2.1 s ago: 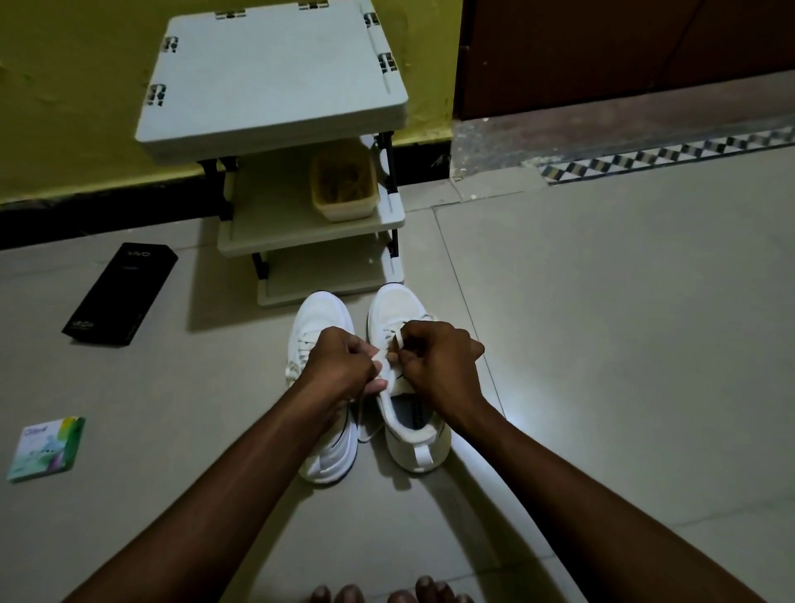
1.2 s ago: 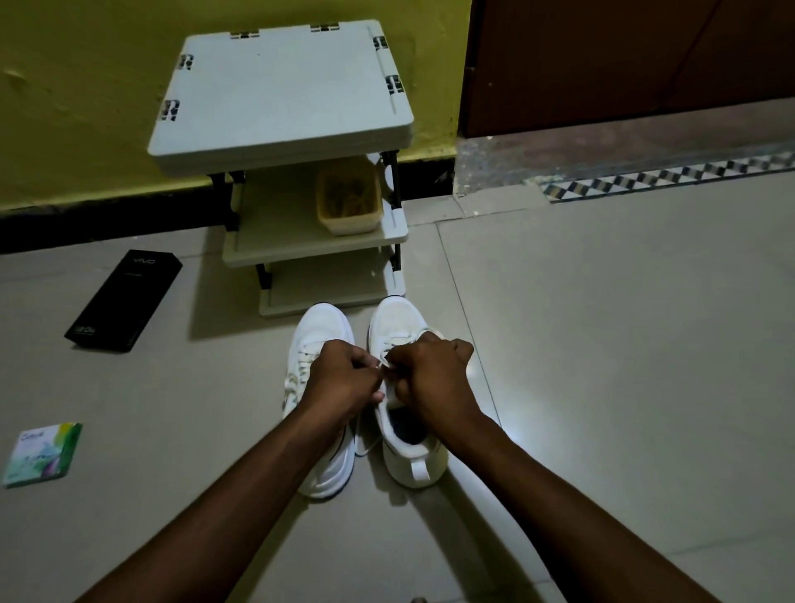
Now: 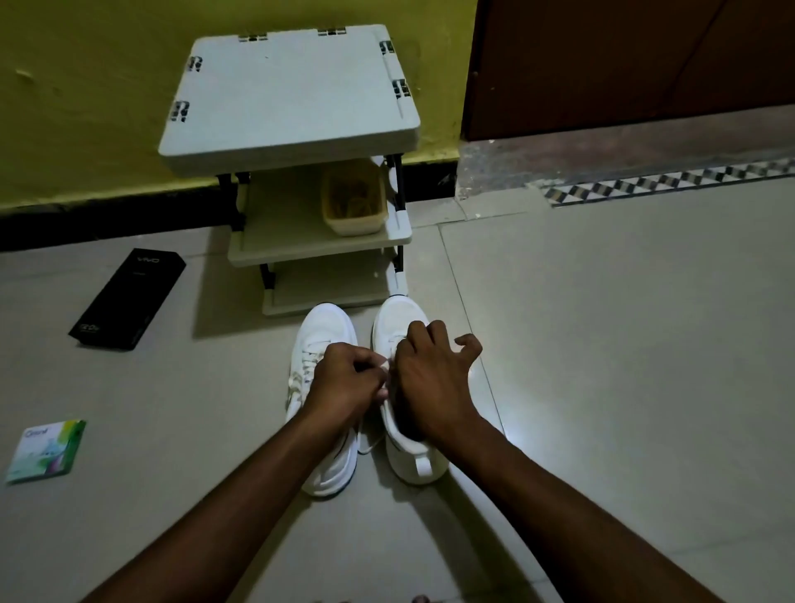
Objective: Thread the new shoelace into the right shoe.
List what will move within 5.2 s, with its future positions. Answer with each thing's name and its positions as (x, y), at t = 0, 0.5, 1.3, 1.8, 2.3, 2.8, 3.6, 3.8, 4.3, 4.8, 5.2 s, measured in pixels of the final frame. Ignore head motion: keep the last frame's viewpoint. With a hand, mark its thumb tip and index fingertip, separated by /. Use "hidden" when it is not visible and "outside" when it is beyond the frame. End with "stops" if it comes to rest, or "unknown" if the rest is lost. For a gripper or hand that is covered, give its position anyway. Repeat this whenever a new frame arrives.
white shoelace: (390, 358) (399, 352) (382, 352) (389, 347) (380, 353) (390, 352) (392, 349) (394, 348) (389, 331) (395, 302) (384, 348)
left hand: (378, 373)/(392, 372) (376, 363)/(383, 366) (325, 333)/(336, 329) (378, 338)/(372, 333) (351, 327)/(340, 331) (368, 357)/(380, 341) (375, 350)/(372, 350) (379, 343)/(379, 338) (391, 293)/(397, 292) (283, 341)/(298, 346) (342, 321)/(344, 331)
right hand: (408, 398)/(407, 379) (389, 373)/(403, 372) (409, 387)/(418, 371) (412, 388)/(415, 370) (425, 388)/(419, 370) (425, 388)/(420, 371) (423, 386)/(419, 371) (427, 385)/(424, 369) (390, 343)/(388, 308) (423, 291)/(416, 306) (413, 354)/(420, 335)

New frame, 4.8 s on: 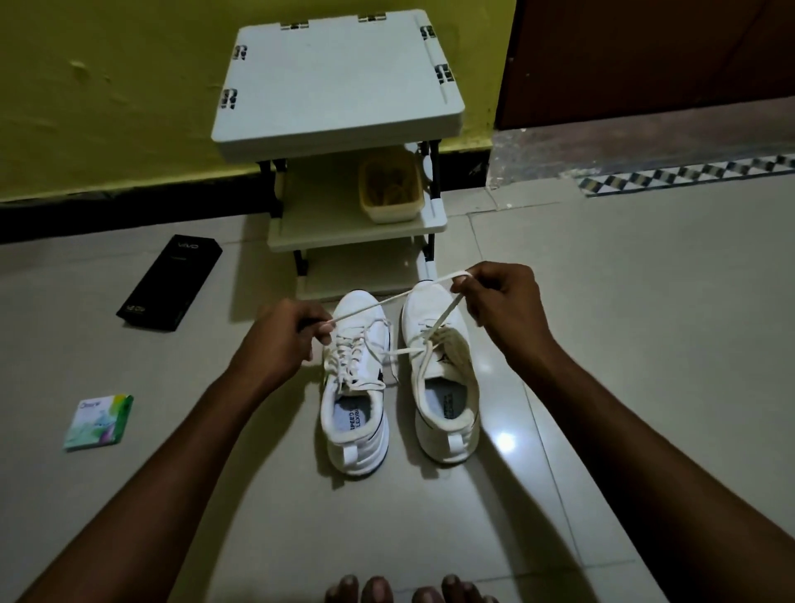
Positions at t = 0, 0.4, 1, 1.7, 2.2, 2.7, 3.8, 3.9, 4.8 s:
white shoelace: (432, 288) (420, 334) (438, 329) (444, 329) (445, 331) (450, 337) (444, 338) stops
left hand: (321, 324)/(336, 329) (380, 306)/(382, 316) (444, 340)/(436, 336) (447, 336)/(437, 350) (450, 339)/(442, 350) (450, 341)/(454, 340) (443, 346)/(445, 322) (441, 346)/(446, 321) (440, 349)/(429, 334)
right hand: (462, 278)/(454, 292) (449, 341)/(456, 322) (472, 350)/(470, 340) (469, 351)/(469, 340) (470, 351)/(468, 339) (468, 350)/(468, 340) (465, 348)/(465, 341) (466, 349)/(461, 339) (464, 339)/(464, 343)

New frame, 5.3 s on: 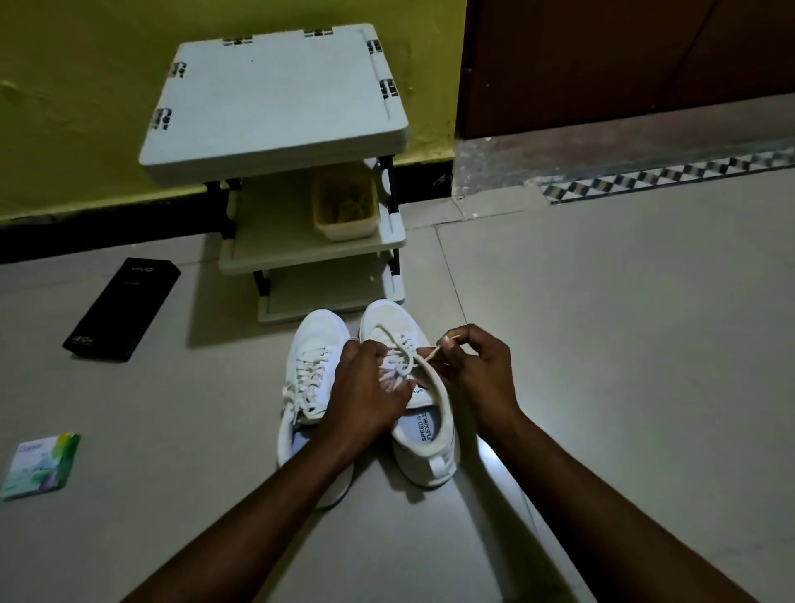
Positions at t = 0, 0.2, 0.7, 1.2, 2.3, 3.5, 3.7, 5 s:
white shoelace: (414, 357) (429, 357) (422, 359) (413, 360) (442, 330) (419, 364) (409, 361) (404, 364)
left hand: (411, 381)/(388, 350) (412, 382)/(389, 350) (416, 385)/(408, 342) (414, 385)/(403, 344) (439, 364)/(442, 323) (381, 386)/(390, 389) (377, 386)/(385, 388) (379, 378)/(392, 383)
right hand: (438, 340)/(440, 350) (470, 305)/(468, 310) (461, 338)/(445, 343) (450, 362)/(439, 359) (460, 300)/(464, 308) (435, 365)/(439, 364) (411, 377)/(414, 377) (399, 386)/(409, 379)

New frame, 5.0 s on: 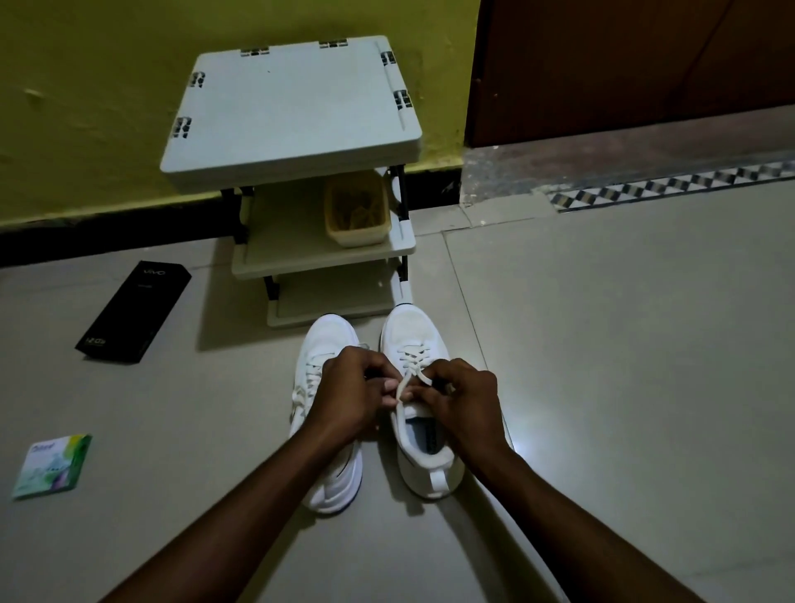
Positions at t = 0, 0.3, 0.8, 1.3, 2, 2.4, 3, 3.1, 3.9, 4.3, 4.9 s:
white shoelace: (414, 370) (410, 371) (405, 372) (409, 374) (408, 377) (410, 375) (395, 335) (393, 334) (416, 364) (423, 364) (424, 368)
left hand: (389, 384)/(401, 389) (385, 379)/(392, 385) (359, 330)/(366, 339) (357, 310)/(365, 331) (388, 383)/(380, 374) (392, 375)/(388, 378) (321, 343)/(329, 343) (309, 351)/(314, 361) (424, 386)/(417, 382) (433, 377)/(425, 392) (434, 381)/(427, 403)
right hand: (409, 392)/(419, 385) (407, 394)/(432, 371) (412, 393)/(445, 374) (434, 389)/(450, 376) (433, 392)/(445, 374) (427, 389)/(440, 359) (432, 330)/(430, 333) (437, 328)/(435, 331) (451, 398)/(453, 379) stops

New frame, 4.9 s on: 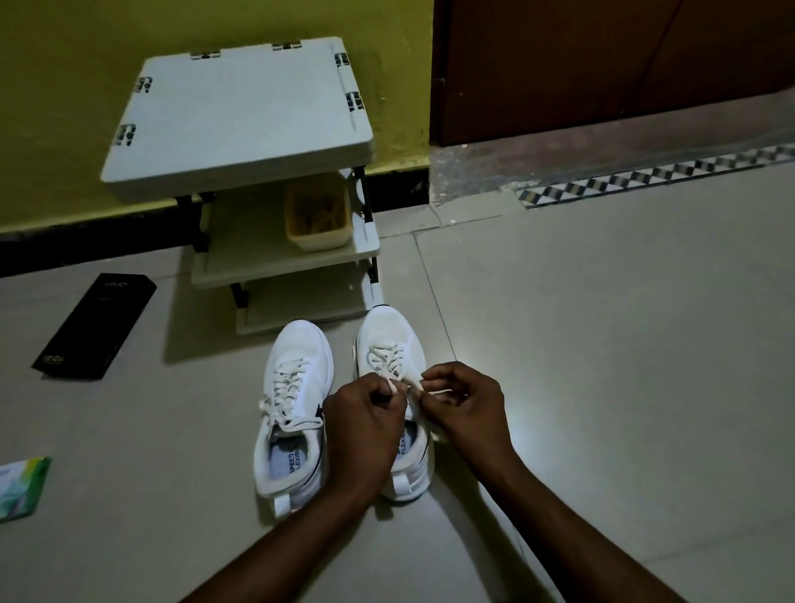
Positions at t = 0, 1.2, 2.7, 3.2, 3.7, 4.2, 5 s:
white shoelace: (390, 370) (391, 369) (419, 379) (406, 370) (411, 344) (400, 371) (379, 380)
left hand: (400, 382)/(393, 406) (397, 379)/(375, 360) (401, 397)/(381, 361) (398, 397)/(378, 362) (393, 341)/(392, 344) (384, 397)/(367, 385) (356, 404)/(364, 413)
right hand: (416, 394)/(424, 380) (409, 392)/(409, 373) (471, 337)/(467, 340) (453, 372)/(442, 375) (456, 359)/(449, 364) (449, 374)/(446, 379) (390, 404)/(391, 396)

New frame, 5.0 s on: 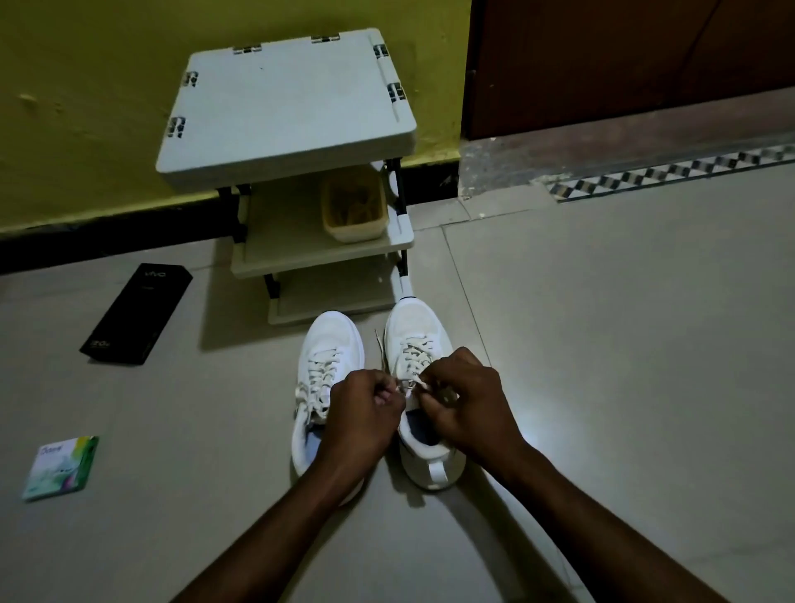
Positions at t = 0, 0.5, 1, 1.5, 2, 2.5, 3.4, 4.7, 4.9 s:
white shoelace: (415, 370) (413, 368) (412, 369) (411, 369) (414, 370) (412, 370) (394, 373) (410, 368) (409, 369)
left hand: (391, 394)/(399, 403) (390, 395)/(398, 403) (391, 398)/(400, 404) (392, 396)/(404, 396) (387, 388)/(403, 391) (392, 394)/(404, 391) (308, 328)/(318, 326) (391, 373)/(399, 370) (392, 377)/(397, 376)
right hand: (426, 395)/(428, 387) (427, 403)/(412, 391) (416, 395)/(421, 403) (418, 411)/(423, 410) (425, 410)/(417, 399) (414, 395)/(413, 384) (427, 388)/(451, 383) (434, 385)/(440, 377) (435, 386)/(441, 376)

